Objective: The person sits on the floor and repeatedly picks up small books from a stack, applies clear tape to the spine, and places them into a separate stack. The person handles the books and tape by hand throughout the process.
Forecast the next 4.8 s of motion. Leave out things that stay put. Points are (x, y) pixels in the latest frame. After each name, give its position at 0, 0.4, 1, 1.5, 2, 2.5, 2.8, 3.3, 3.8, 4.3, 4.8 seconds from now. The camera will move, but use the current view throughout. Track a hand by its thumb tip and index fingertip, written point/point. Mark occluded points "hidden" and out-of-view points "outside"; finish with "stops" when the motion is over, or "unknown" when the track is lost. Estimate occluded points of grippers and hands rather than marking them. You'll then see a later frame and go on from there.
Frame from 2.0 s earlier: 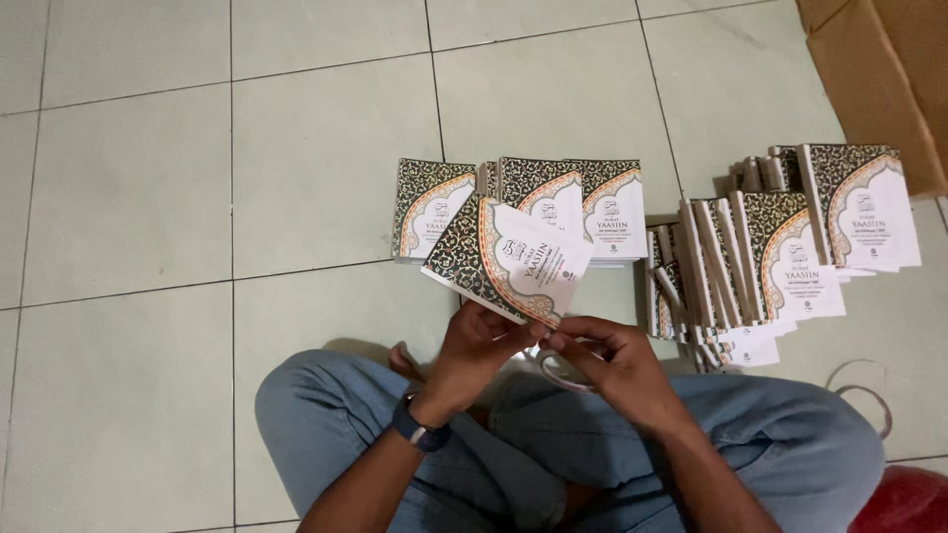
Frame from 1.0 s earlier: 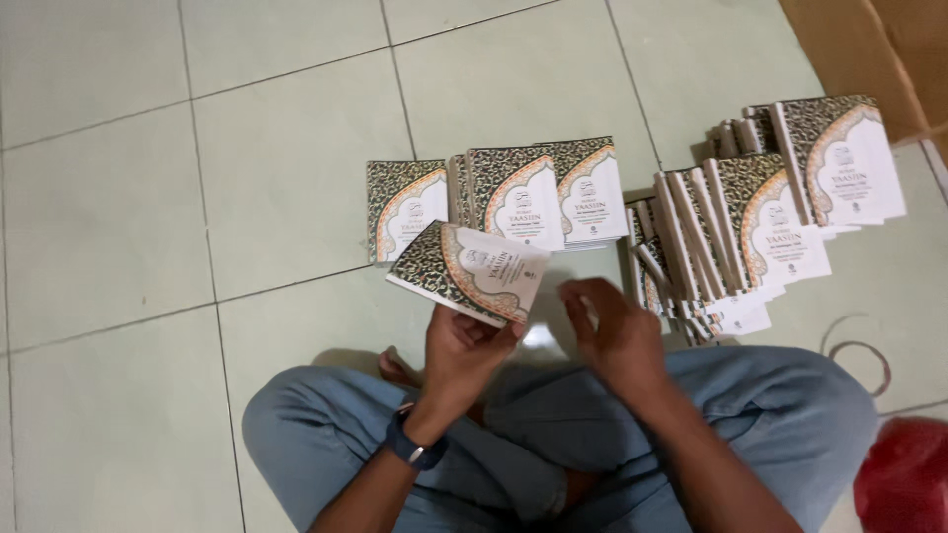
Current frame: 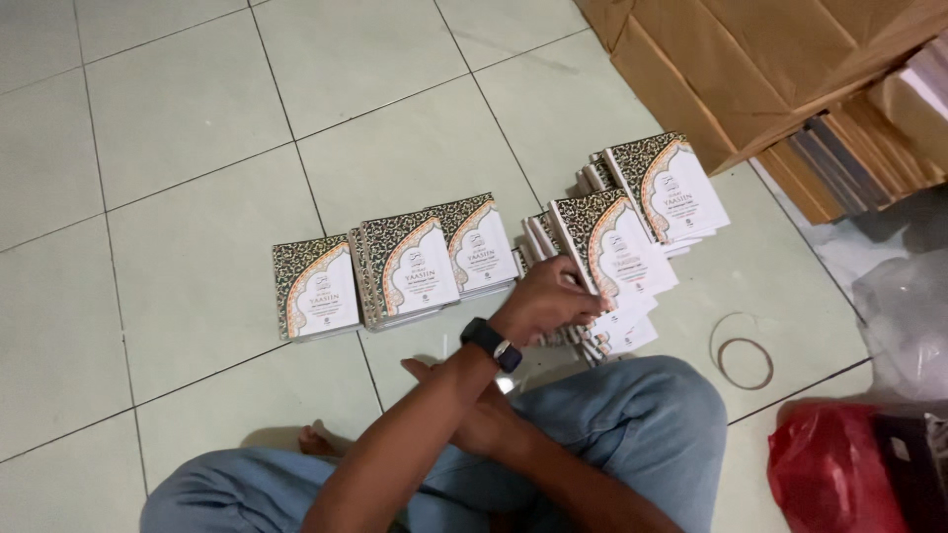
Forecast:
small Yaasiin book with ornate cover: (315, 286) (315, 286) (319, 288) (282, 308) (309, 304) (442, 344) (447, 352) stops
thin roll of tape: hidden hidden hidden hidden (428, 426) (438, 423) (434, 427) (441, 424) stops
left hand: (610, 305)/(590, 277) (444, 275)/(447, 283) (302, 292)/(274, 272) (266, 316)/(251, 324) (298, 338)/(266, 321) (404, 365)/(406, 341) (403, 348)/(420, 339) (407, 351)/(425, 342) (407, 356)/(423, 344) (408, 352)/(426, 340) (405, 354)/(420, 346)
right hand: (427, 409)/(409, 364) (431, 402)/(420, 385) (433, 399)/(429, 397) (426, 399)/(425, 399) (413, 403)/(414, 400) (419, 404)/(418, 400) (414, 407)/(415, 404) (423, 407)/(424, 399) (425, 408)/(426, 402) stops

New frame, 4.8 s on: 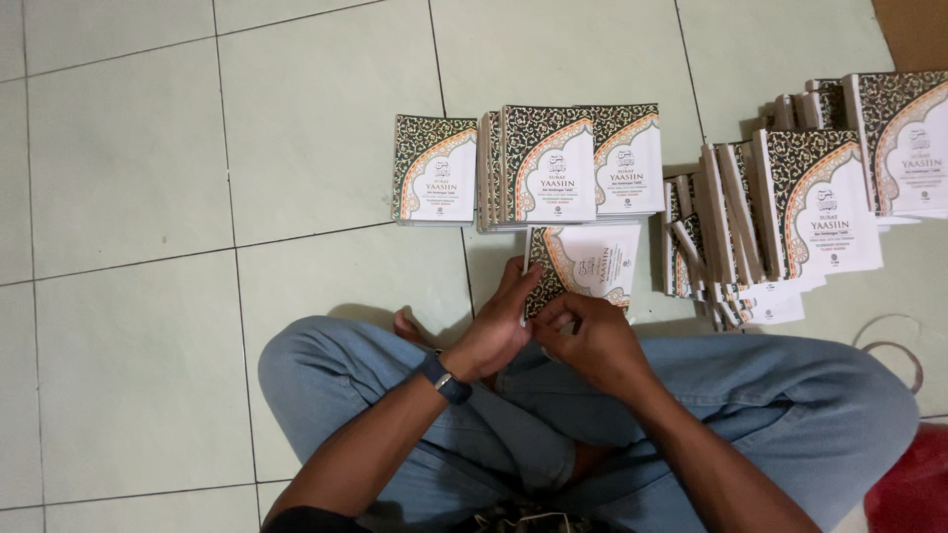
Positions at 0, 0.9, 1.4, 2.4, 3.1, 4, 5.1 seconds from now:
small Yaasiin book with ornate cover: (581, 271) (581, 275) (568, 274) (535, 267) (510, 257) (518, 259) (528, 231)
thin roll of tape: (557, 342) (560, 348) (581, 358) (595, 361) (625, 371) (627, 376) (609, 367)
left hand: (540, 262)/(551, 258) (553, 302)/(564, 256) (543, 317)/(556, 259) (502, 318)/(508, 241) (450, 322)/(478, 237) (450, 319)/(478, 239) (490, 298)/(493, 256)
right hand: (536, 324)/(540, 321) (545, 325)/(539, 325) (548, 322)/(539, 319) (569, 336)/(555, 328) (584, 329)/(577, 300) (584, 328)/(578, 324) (582, 315)/(589, 313)

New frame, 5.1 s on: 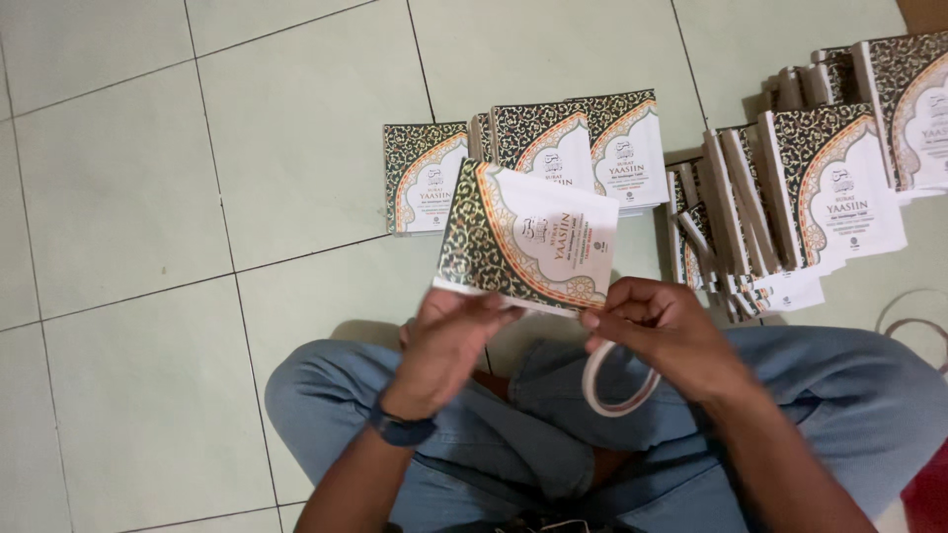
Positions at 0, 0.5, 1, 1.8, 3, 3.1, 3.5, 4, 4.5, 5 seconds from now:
small Yaasiin book with ornate cover: (527, 238) (520, 243) (526, 260) (512, 264) (508, 259) (508, 259) (506, 261) (486, 254) (498, 253) (788, 175)
thin roll of tape: (622, 376) (601, 378) (611, 391) (616, 385) (617, 371) (618, 371) (619, 375) (609, 361) (637, 311) hidden
left hand: (494, 311)/(494, 265) (523, 288)/(520, 320) (422, 262)/(550, 326) (567, 332)/(563, 300) (566, 337)/(558, 291) (566, 337)/(558, 289) (566, 335)/(559, 291) (575, 325)/(545, 280) (572, 329)/(565, 295) (848, 285)/(844, 235)
right hand: (590, 324)/(597, 320) (572, 324)/(580, 323) (579, 342)/(587, 345) (587, 338)/(578, 335) (587, 327)/(561, 319) (587, 325)/(561, 317) (587, 330)/(562, 323) (584, 325)/(572, 313) (609, 295)/(604, 287) (551, 347)/(549, 307)

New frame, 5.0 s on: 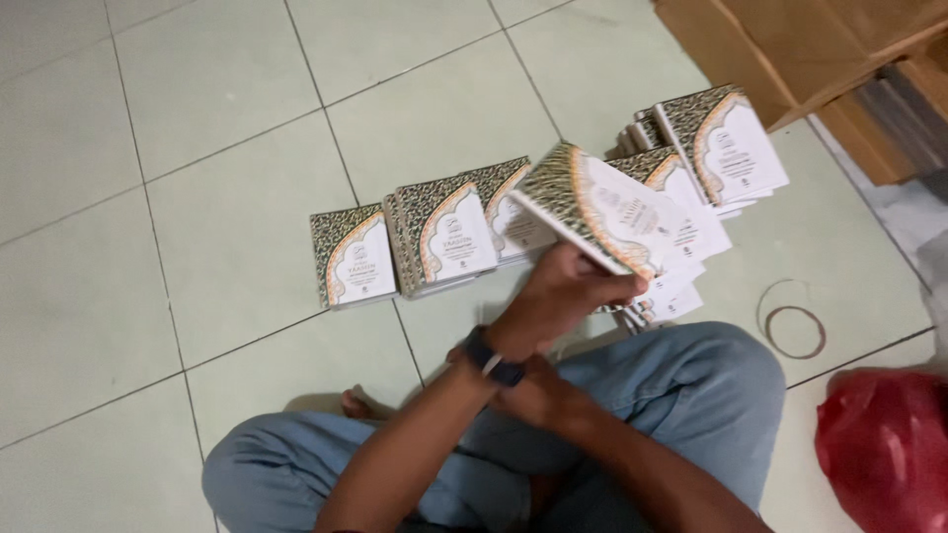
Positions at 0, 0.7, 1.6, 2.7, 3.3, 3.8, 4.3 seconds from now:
small Yaasiin book with ornate cover: (598, 212) (642, 192) stops
small Yaasiin book with ornate cover: (353, 256) (353, 256) (299, 290) (480, 288) (481, 298) (502, 289) (502, 291)
thin roll of tape: hidden hidden (476, 386) (498, 378) (484, 385) (486, 371) (489, 375)
left hand: (640, 285)/(641, 249) (427, 196)/(420, 187) (267, 324)/(266, 310) (425, 292)/(438, 273) (429, 303)/(440, 292) (457, 311)/(467, 294) (461, 312)/(467, 280)
right hand: (476, 388)/(467, 351) (463, 386)/(466, 378) (453, 387)/(451, 382) (479, 344)/(473, 345) (472, 349)/(470, 353) (473, 350)/(467, 346) (470, 347)/(465, 343)

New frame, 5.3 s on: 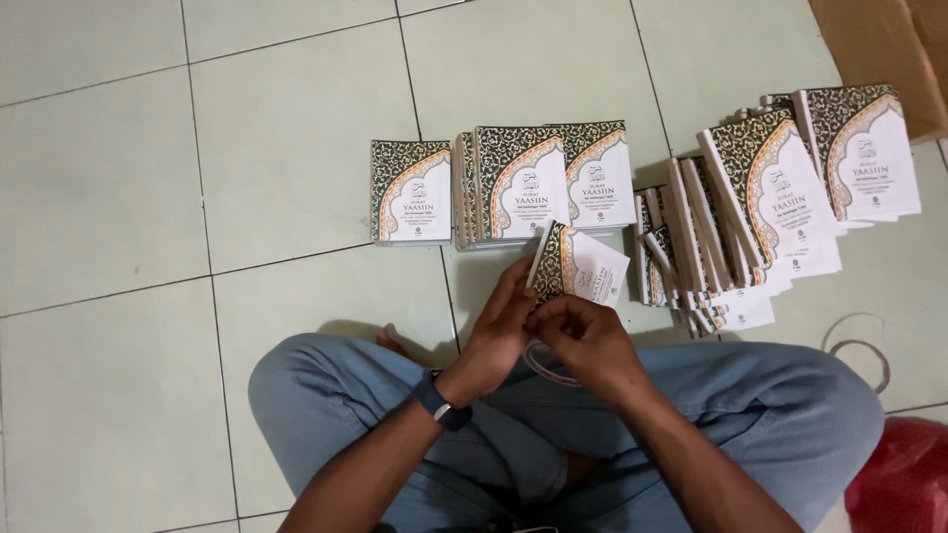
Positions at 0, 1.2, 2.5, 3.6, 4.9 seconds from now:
small Yaasiin book with ornate cover: (576, 271) (574, 272) (515, 245) (501, 244) (518, 229)
thin roll of tape: (557, 361) (556, 361) (575, 368) (570, 382) (557, 356)
left hand: (526, 285)/(533, 248) (527, 291)/(530, 251) (461, 269)/(450, 205) (424, 266)/(412, 208) (505, 284)/(481, 229)
right hand: (537, 321)/(531, 315) (533, 326)/(532, 318) (556, 327)/(548, 322) (547, 324)/(543, 317) (545, 314)/(558, 326)

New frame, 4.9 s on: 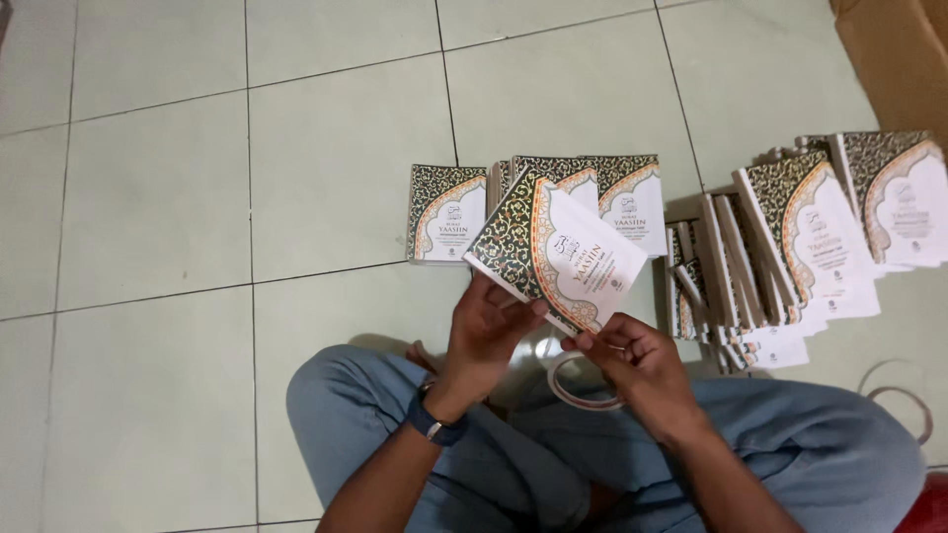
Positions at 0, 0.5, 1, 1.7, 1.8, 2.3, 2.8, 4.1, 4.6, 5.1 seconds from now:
small Yaasiin book with ornate cover: (555, 253) (553, 261) (560, 254) (534, 259) (531, 257) (519, 254) (700, 234) (805, 219) stops
small Yaasiin book with ornate cover: (446, 213) (446, 213) (446, 213) (446, 213) (446, 213) (446, 213) (446, 213) (446, 213) (448, 211) (399, 219)
thin roll of tape: (588, 379) (581, 388) (591, 376) (601, 364) (602, 358) hidden hidden hidden hidden hidden
left hand: (541, 306)/(520, 252) (451, 251)/(512, 267) (589, 320)/(578, 293) (587, 320)/(566, 300) (584, 320)/(562, 301) (569, 318)/(547, 298) (748, 324)/(732, 273) (442, 188)/(405, 173) (429, 205)/(412, 193) (370, 204)/(366, 203)
right hand: (578, 337)/(590, 349) (573, 350)/(586, 355) (585, 329)/(586, 338) (590, 332)/(580, 325) (590, 334)/(579, 325) (602, 322)/(595, 314) (558, 348)/(556, 341) (560, 367)/(536, 312) (566, 361)/(550, 329) (562, 348)/(552, 337)

